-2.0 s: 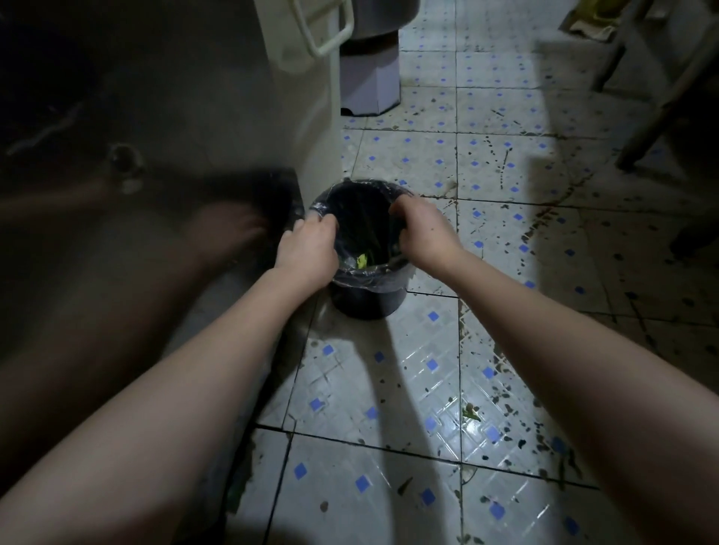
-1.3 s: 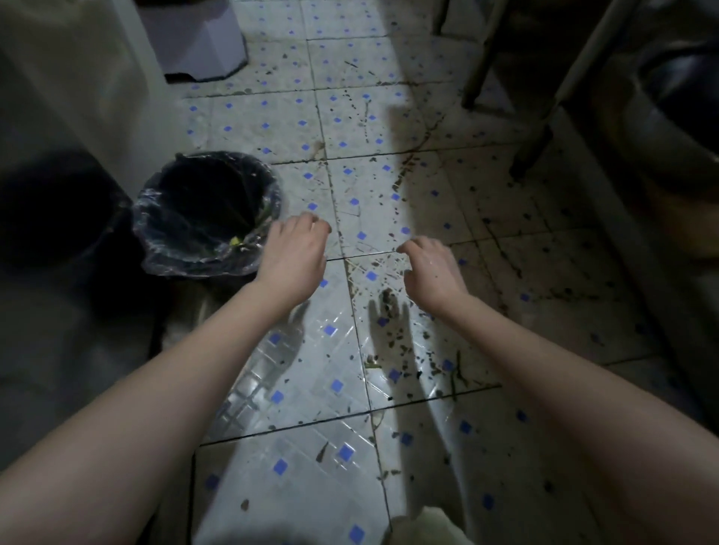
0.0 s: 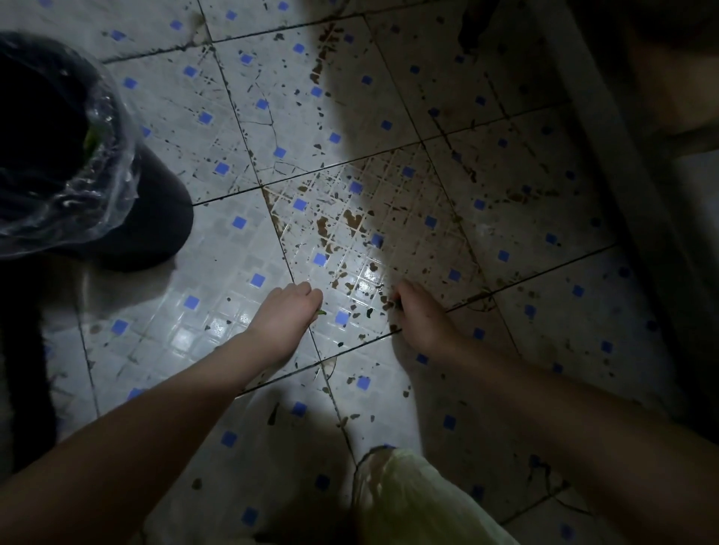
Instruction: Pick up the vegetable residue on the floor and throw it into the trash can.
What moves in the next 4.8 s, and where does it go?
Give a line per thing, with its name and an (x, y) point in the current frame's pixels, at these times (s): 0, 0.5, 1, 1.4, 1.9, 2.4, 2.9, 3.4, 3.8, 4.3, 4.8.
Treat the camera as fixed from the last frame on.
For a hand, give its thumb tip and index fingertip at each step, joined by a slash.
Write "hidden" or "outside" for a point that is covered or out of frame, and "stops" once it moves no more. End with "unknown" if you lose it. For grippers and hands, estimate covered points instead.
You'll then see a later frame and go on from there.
small green vegetable scrap: (319, 312) (317, 305) (294, 312) hidden hidden hidden (312, 312) (316, 304) (317, 304) (307, 305) (315, 308)
thin dark green vegetable stalk: (397, 303) (374, 302) (356, 299) (352, 299) (362, 309) (370, 303) hidden hidden hidden hidden hidden
left hand: (312, 305)/(313, 304) (306, 304)/(311, 300) (281, 309)/(284, 307) (271, 339)/(271, 338) (255, 387)/(268, 371) (266, 364)/(274, 351) (311, 318)/(311, 302) (314, 309)/(311, 296) (314, 305)/(307, 301) (301, 302)/(297, 297) (292, 316)/(305, 305)
right hand: (402, 313)/(392, 305) (385, 308)/(374, 306) (366, 311)/(358, 301) (375, 309)/(359, 304) (382, 317)/(365, 314) (378, 308)/(371, 306) (429, 325)/(423, 320) (444, 325)/(441, 326) (452, 331)/(446, 330) (446, 328)/(439, 326) (443, 329)/(426, 320)

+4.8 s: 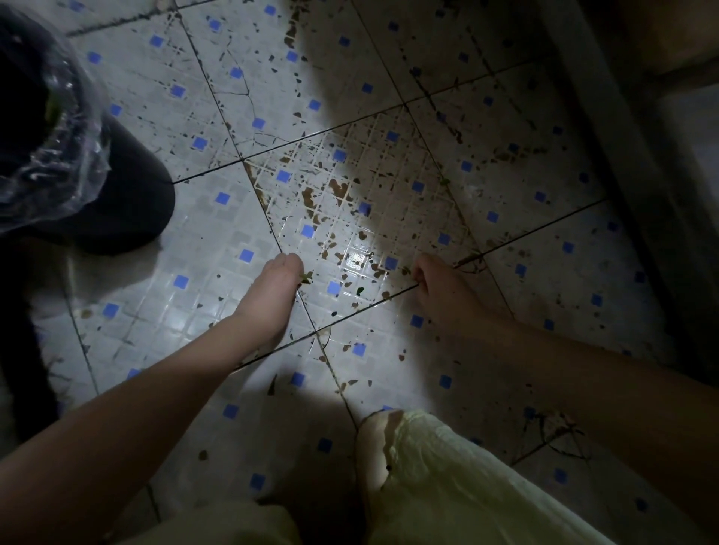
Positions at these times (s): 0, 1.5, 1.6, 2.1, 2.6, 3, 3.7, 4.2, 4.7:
small green vegetable scrap: (306, 279) (280, 281) (280, 281) (271, 277) (257, 215) (262, 196) (237, 193) (217, 174) (74, 114)
thin dark green vegetable stalk: hidden (352, 283) (352, 284) (348, 260) (326, 177) (305, 164) (301, 168) (279, 138) (209, 102)
left hand: (283, 288)/(296, 277) (280, 287)/(276, 283) (280, 286)/(276, 283) (270, 281)/(266, 277) (260, 217)/(255, 213) (261, 198)/(260, 194) (238, 194)/(235, 193) (214, 174)/(215, 172) (49, 118)/(66, 104)
right hand: (435, 291)/(418, 283) (368, 291)/(360, 290) (365, 293)/(358, 290) (366, 268)/(353, 260) (339, 188)/(332, 178) (320, 167)/(312, 163) (327, 168)/(309, 169) (303, 135)/(283, 134) (235, 95)/(213, 90)

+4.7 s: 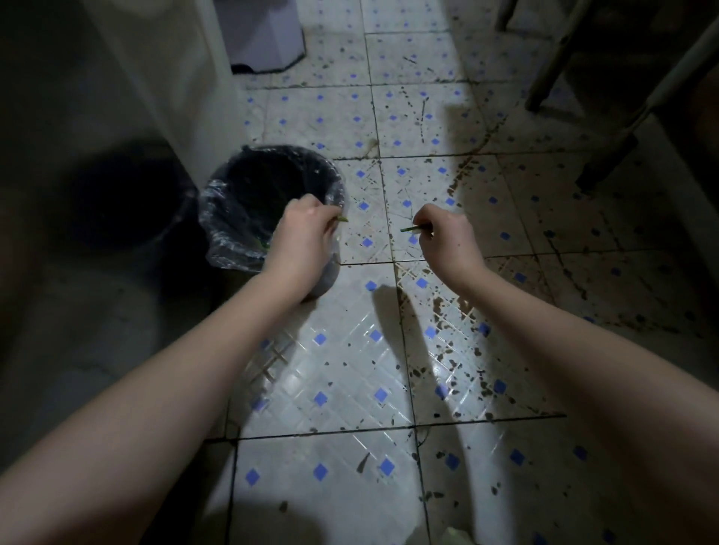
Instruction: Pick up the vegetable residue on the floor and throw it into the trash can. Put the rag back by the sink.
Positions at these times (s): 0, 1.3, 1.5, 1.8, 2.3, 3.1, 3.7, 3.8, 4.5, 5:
thin dark green vegetable stalk: (413, 228) (313, 217) (318, 212) (325, 214) (325, 214) hidden hidden hidden hidden hidden
left hand: (330, 219)/(337, 212) (255, 226)/(248, 206) (257, 222)/(249, 204) (267, 223)/(259, 208) (309, 221)/(303, 204) (325, 25)/(321, 20) unknown
right hand: (432, 228)/(417, 221) (310, 198)/(299, 187) (331, 200)/(312, 191) (339, 195)/(332, 192) (380, 213)/(381, 198) (500, 57)/(481, 36) unknown

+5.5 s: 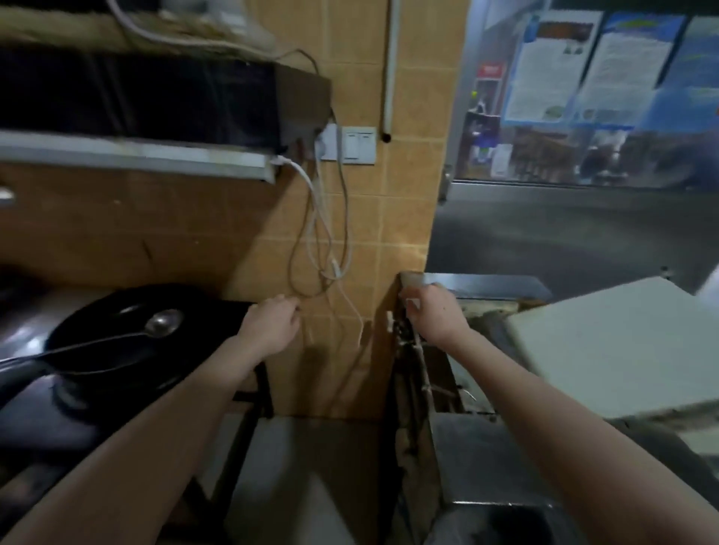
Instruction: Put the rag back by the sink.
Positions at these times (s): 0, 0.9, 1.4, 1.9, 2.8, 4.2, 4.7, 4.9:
left hand: (300, 311)/(300, 307) outside outside outside outside outside outside outside
right hand: (412, 302)/(399, 297) (70, 368)/(49, 370) outside outside outside outside outside outside

